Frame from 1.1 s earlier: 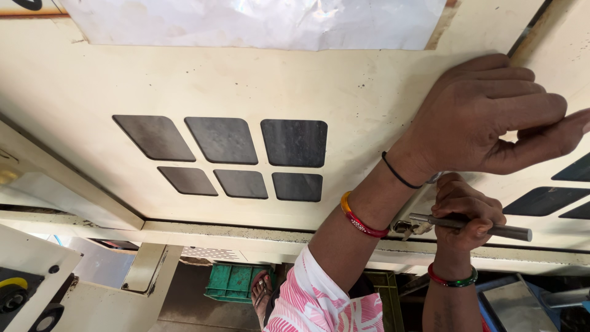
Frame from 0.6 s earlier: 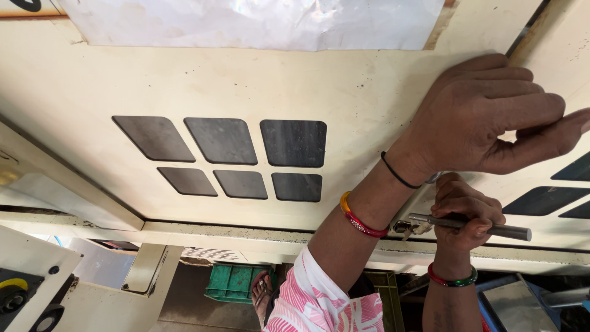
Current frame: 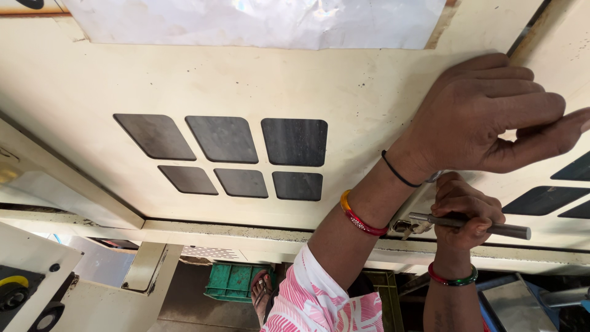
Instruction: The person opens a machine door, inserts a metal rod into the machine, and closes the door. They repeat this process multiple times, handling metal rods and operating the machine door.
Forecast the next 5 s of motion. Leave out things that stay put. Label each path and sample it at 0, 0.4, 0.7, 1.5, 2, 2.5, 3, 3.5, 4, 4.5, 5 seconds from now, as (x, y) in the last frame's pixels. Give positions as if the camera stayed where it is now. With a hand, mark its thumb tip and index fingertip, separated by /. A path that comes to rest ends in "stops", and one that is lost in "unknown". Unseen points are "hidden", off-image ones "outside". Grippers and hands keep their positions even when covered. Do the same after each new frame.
cream sliding machine door with paper sheet: (294, 114) (294, 114) (294, 114) (294, 114) (294, 114) (294, 114) (294, 114) (294, 114) (295, 118) (285, 142) (243, 162)
cream sliding machine door with latch: (558, 179) (558, 179) (558, 179) (558, 179) (558, 179) (558, 179) (558, 179) (558, 179) (549, 161) (531, 192) (576, 218)
steel rod with stepped end: (472, 225) (473, 225) (472, 225) (473, 226) (472, 225) (471, 224) (472, 224) (478, 226) (475, 224) (486, 220) (540, 235)
left hand: outside/(540, 132) outside/(541, 132) outside/(539, 133) outside/(543, 131) outside/(537, 133) outside/(534, 132) outside/(543, 127) (484, 127)/(484, 100) (482, 169)/(465, 144) (477, 183)/(455, 148) (386, 161)/(370, 146)
right hand: (488, 230)/(439, 210) (489, 230)/(439, 211) (489, 231)/(439, 210) (489, 229)/(440, 211) (488, 232)/(440, 211) (489, 231)/(438, 210) (488, 230)/(440, 210) (482, 223)/(443, 204) (472, 214)/(444, 194) (487, 209)/(468, 202) (550, 227)/(519, 218)

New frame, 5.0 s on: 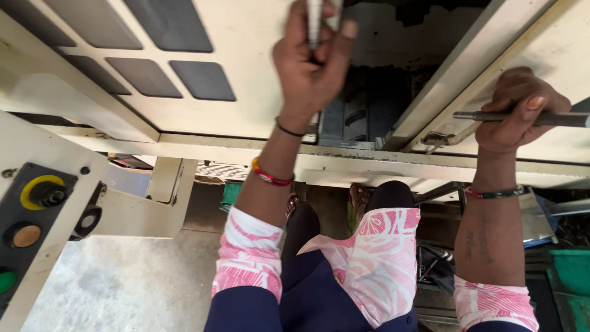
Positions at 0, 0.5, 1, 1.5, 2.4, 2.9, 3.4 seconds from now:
cream sliding machine door with paper sheet: (198, 41) outside outside outside outside outside outside
cream sliding machine door with latch: (553, 65) (444, 43) stops
steel rod with stepped end: (523, 118) (409, 71) (320, 55) (296, 23) outside outside outside
shiny machined steel rod: hidden outside outside outside outside outside (270, 5)
left hand: (350, 23)/outside (234, 14)/(192, 12) outside/(138, 20) (132, 6)/(116, 30) outside/(113, 26) outside/(116, 22) outside/(115, 20)
right hand: (535, 104)/(506, 103) (416, 70)/(403, 74) (320, 44)/(326, 36) outside outside outside outside

